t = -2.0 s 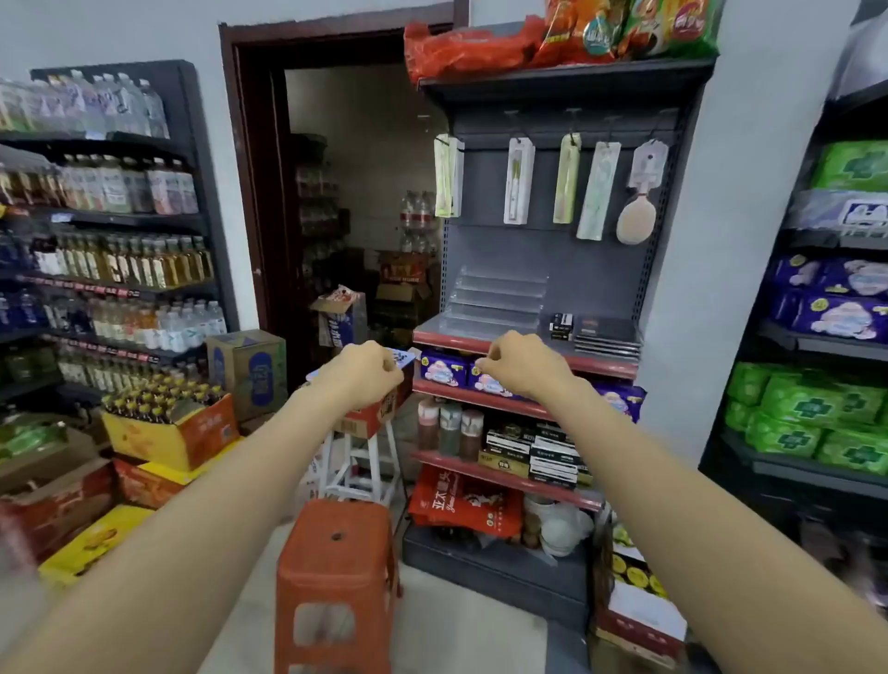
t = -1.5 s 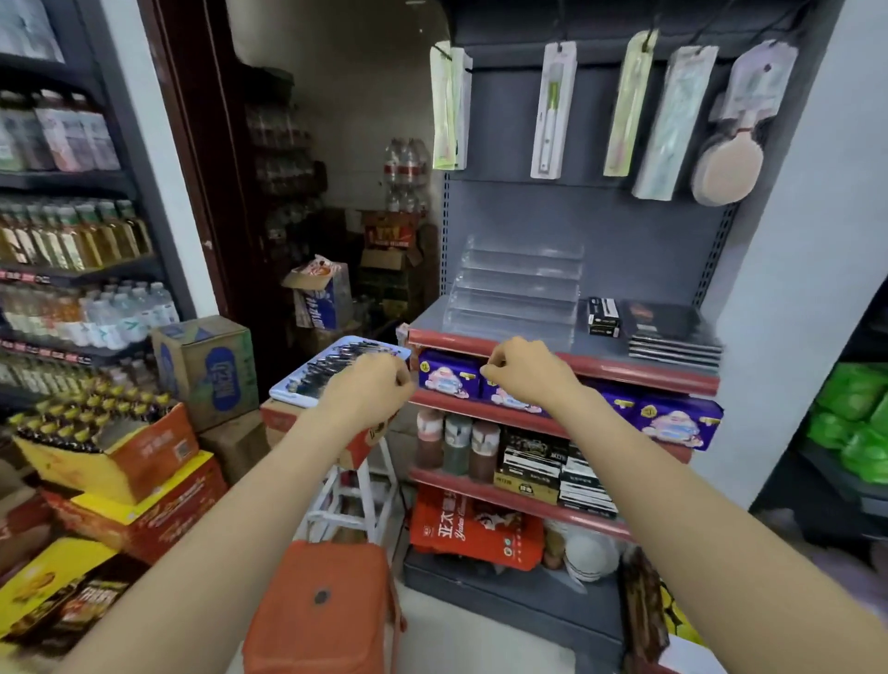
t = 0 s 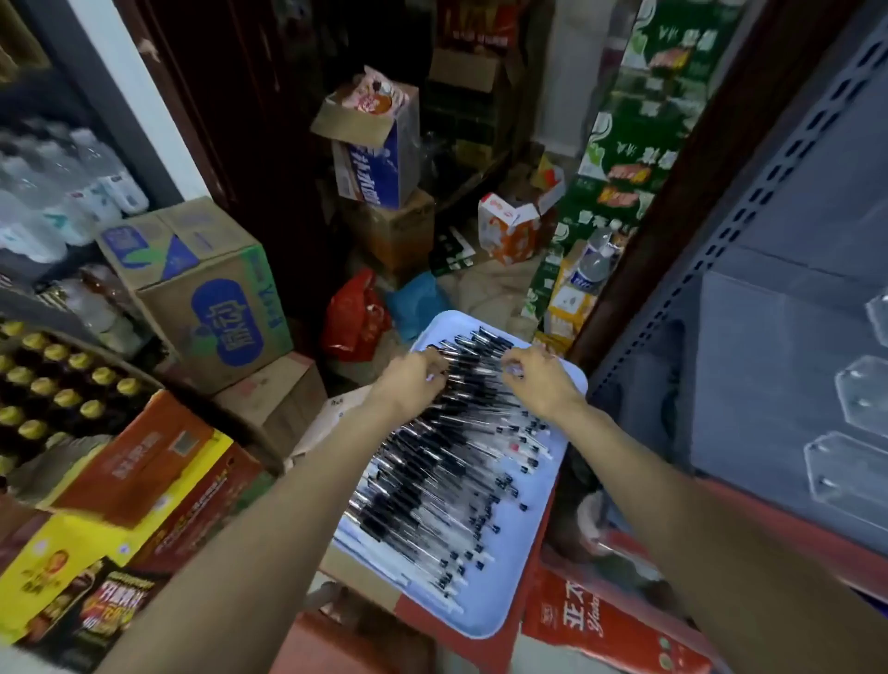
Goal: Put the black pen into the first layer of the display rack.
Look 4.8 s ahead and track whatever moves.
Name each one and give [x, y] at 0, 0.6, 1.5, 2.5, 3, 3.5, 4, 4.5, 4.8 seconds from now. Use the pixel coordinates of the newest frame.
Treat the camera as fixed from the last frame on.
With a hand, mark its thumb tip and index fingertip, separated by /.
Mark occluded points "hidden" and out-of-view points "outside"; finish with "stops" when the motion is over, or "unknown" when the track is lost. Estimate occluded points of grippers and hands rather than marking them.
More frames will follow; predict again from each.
black gel pen: hidden hidden [582, 320] outside outside outside outside outside hidden
black gel pen: hidden hidden [475, 305] outside outside outside outside outside outside
left hand: [439, 377]/[442, 369] [435, 370]/[439, 365] [441, 247]/[451, 242] outside outside outside outside outside outside
right hand: [505, 370]/[500, 364] [501, 390]/[500, 385] [575, 304]/[566, 298] outside outside outside outside outside outside

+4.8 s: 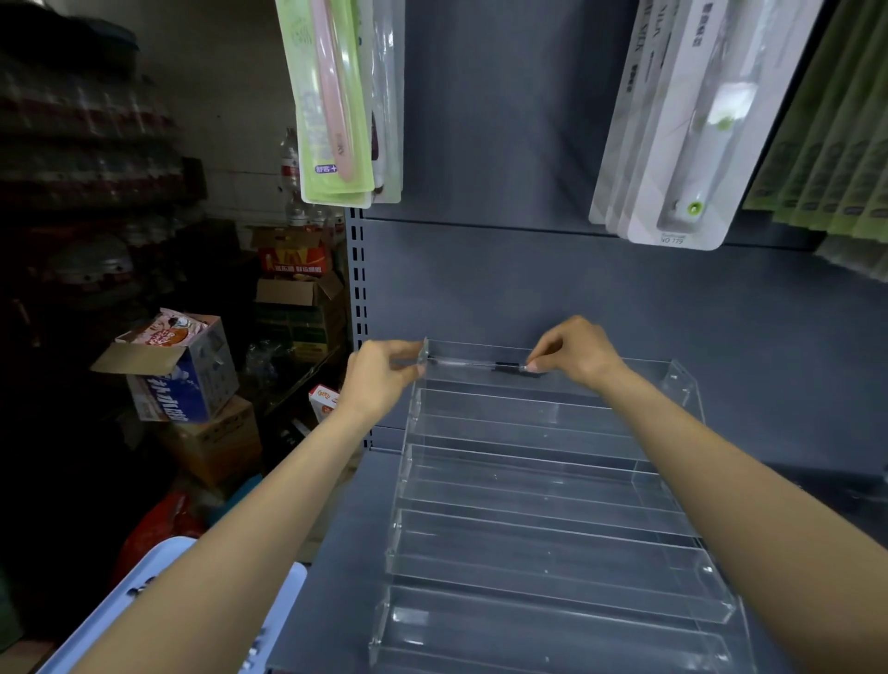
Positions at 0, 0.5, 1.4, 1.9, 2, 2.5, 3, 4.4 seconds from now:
black gel pen: hidden hidden hidden hidden hidden [197, 552] [222, 466] [489, 365]
black gel pen: hidden hidden hidden hidden hidden [185, 552] [213, 459] [459, 339]
left hand: [424, 366]/[420, 340] [416, 356]/[417, 341] [142, 580]/[161, 574] [157, 581]/[179, 564] [155, 581]/[174, 563] [157, 545]/[155, 543] [217, 448]/[207, 467] [453, 341]/[456, 335]
right hand: [529, 369]/[529, 364] [506, 349]/[504, 350] [204, 569]/[205, 570] [228, 577]/[234, 569] [225, 580]/[231, 574] [201, 565]/[211, 564] [221, 448]/[242, 439] [525, 363]/[530, 359]

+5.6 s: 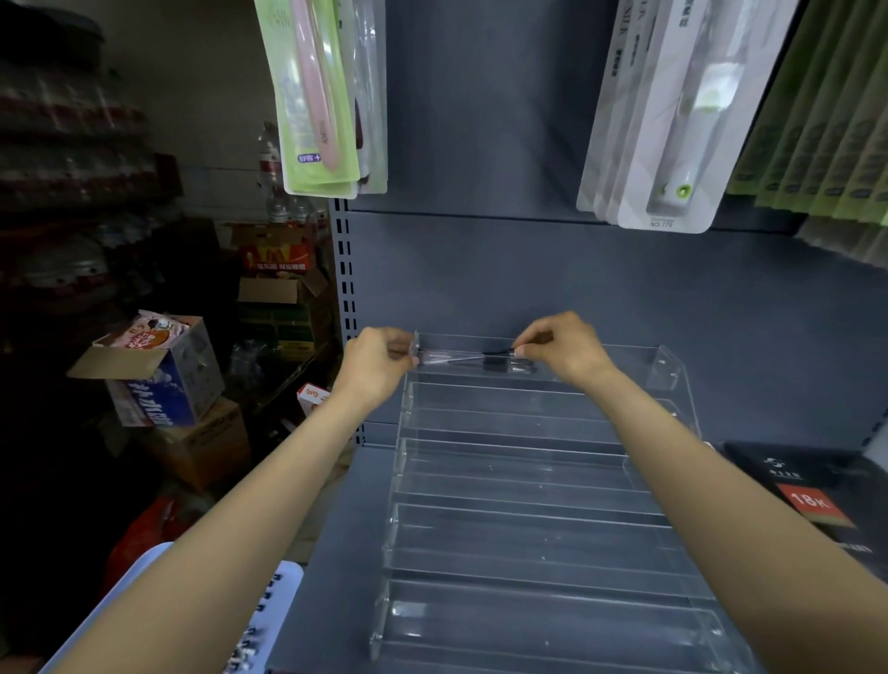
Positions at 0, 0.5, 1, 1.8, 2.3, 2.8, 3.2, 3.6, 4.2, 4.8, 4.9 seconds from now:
black gel pen: hidden hidden hidden hidden hidden [166, 507] [220, 423] [434, 349] [477, 344] [479, 349] [489, 351]
black gel pen: hidden hidden hidden hidden hidden [161, 505] [225, 426] [395, 333] [434, 329] [455, 335] [463, 335]
left hand: [416, 356]/[413, 335] [412, 346]/[407, 327] [181, 446]/[196, 438] [151, 590]/[174, 571] [152, 588]/[174, 565] [170, 493]/[145, 515] [241, 421]/[212, 443] [397, 340]/[402, 350] [425, 331]/[429, 323] [443, 335]/[450, 328] [449, 336]/[456, 329]
right hand: [518, 348]/[512, 348] [498, 340]/[485, 338] [207, 428]/[196, 426] [254, 570]/[257, 564] [258, 574]/[240, 588] [176, 516]/[180, 526] [242, 373]/[246, 347] [487, 323]/[480, 316] [523, 339]/[521, 336] [525, 346]/[523, 343] [528, 329]/[524, 329]

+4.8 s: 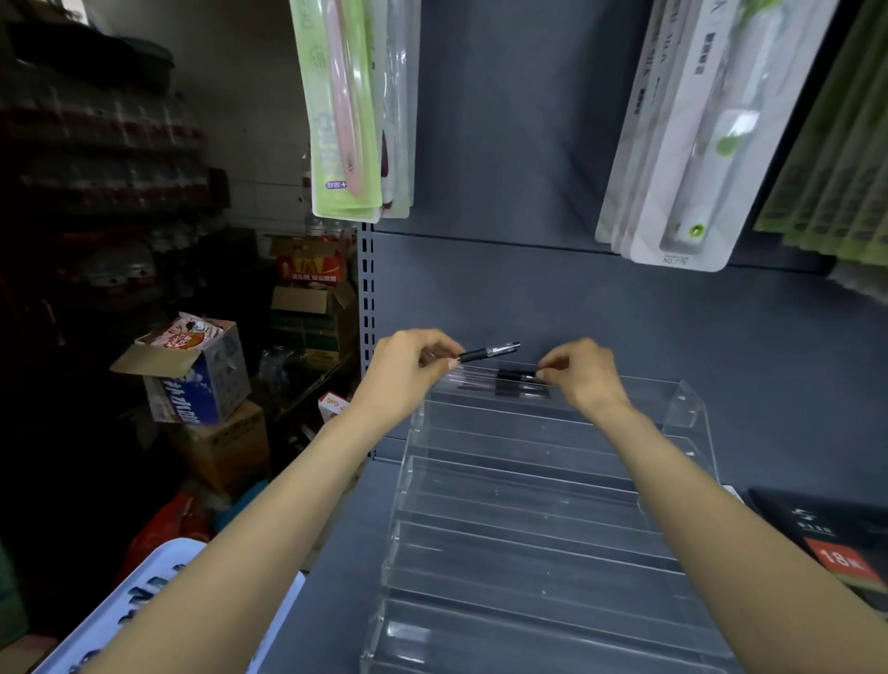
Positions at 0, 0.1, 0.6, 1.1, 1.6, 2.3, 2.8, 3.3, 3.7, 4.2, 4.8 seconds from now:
black gel pen: [468, 357] [475, 358] [515, 357] [485, 376] [477, 375] hidden hidden hidden hidden hidden hidden
black gel pen: hidden hidden hidden hidden hidden hidden hidden hidden [195, 525] [271, 430] [508, 353]
black gel pen: hidden hidden hidden hidden hidden hidden hidden hidden [172, 512] [259, 419] [441, 342]
left hand: [456, 356]/[464, 350] [461, 358]/[470, 351] [455, 351]/[443, 319] [433, 376]/[426, 353] [422, 364]/[419, 347] [132, 541]/[150, 535] [152, 585]/[175, 577] [156, 581]/[171, 576] [182, 516]/[176, 534] [267, 420]/[257, 442] [433, 345]/[434, 358]
right hand: [539, 372]/[537, 369] [543, 356]/[539, 355] [566, 348]/[564, 347] [533, 376]/[531, 375] [499, 356]/[493, 355] [204, 537]/[199, 544] [235, 586]/[255, 567] [234, 590]/[232, 589] [188, 544]/[190, 554] [272, 397]/[287, 380] [563, 346]/[564, 341]

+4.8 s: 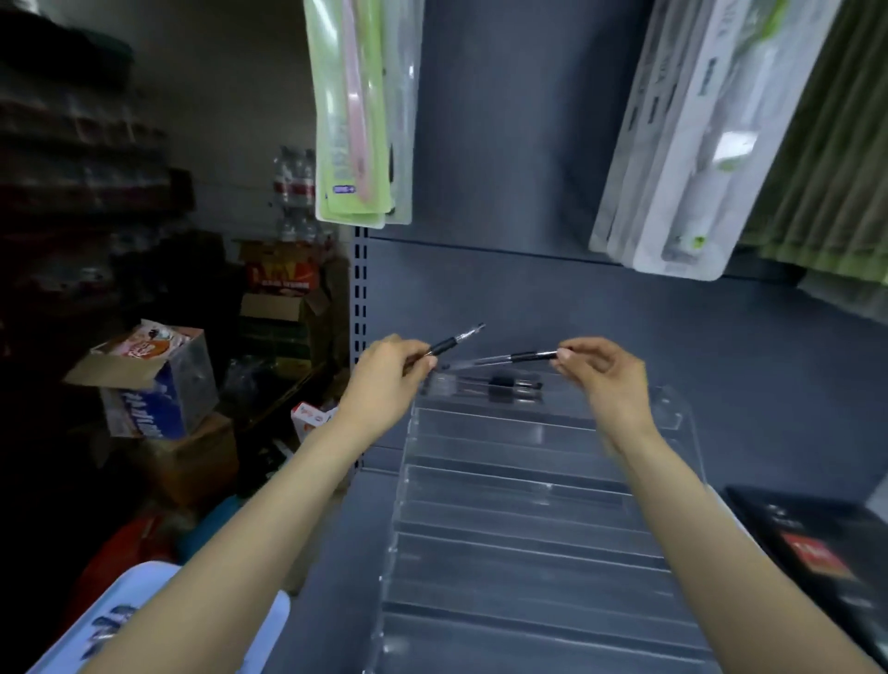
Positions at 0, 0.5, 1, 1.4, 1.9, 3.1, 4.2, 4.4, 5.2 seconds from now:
black gel pen: [505, 359] [488, 383] [488, 381] [488, 381] [499, 384] hidden hidden hidden hidden
black gel pen: [438, 349] [454, 346] [470, 355] [482, 357] [499, 364] [490, 380] hidden hidden hidden
left hand: [432, 352]/[432, 365] [440, 350]/[443, 341] [446, 358]/[460, 346] [460, 359]/[474, 347] [476, 361]/[488, 348] [467, 378]/[472, 375] [180, 478]/[195, 472] [114, 561]/[127, 559] [107, 624]/[139, 607]
right hand: [558, 352]/[559, 347] [536, 379]/[536, 377] [537, 379]/[531, 381] [534, 389]/[531, 390] [541, 357]/[533, 351] [535, 384]/[527, 385] [222, 470]/[213, 466] [191, 566]/[178, 590] [204, 624]/[210, 624]

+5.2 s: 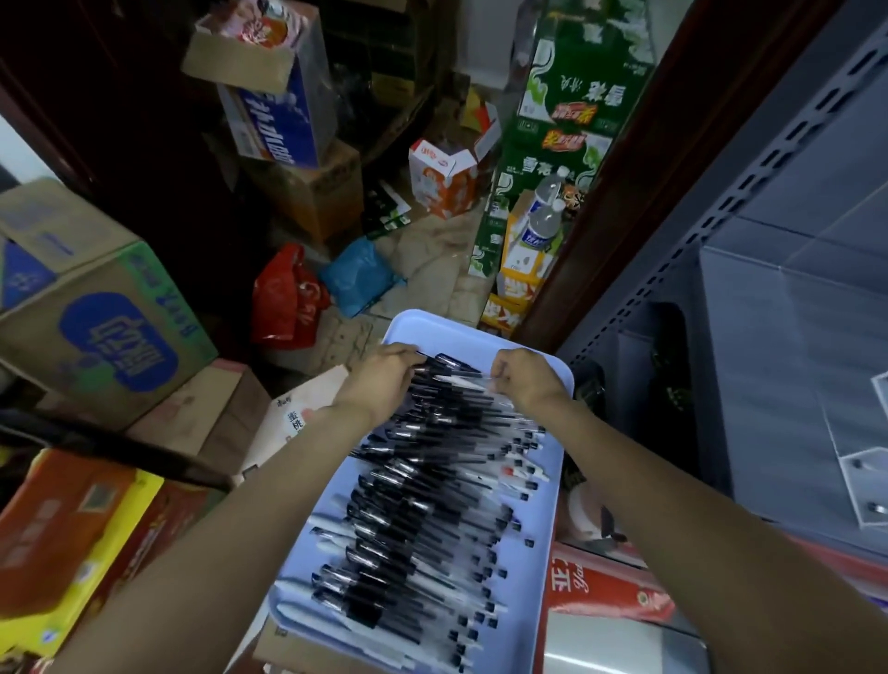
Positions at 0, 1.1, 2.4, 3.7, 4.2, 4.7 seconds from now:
black gel pen: hidden [761, 211] outside outside hidden hidden
black gel pen: hidden [796, 163] outside outside outside outside
left hand: [406, 366]/[422, 353] [750, 171]/[752, 187] outside outside outside outside
right hand: [495, 380]/[495, 379] [724, 240]/[737, 263] outside outside outside outside

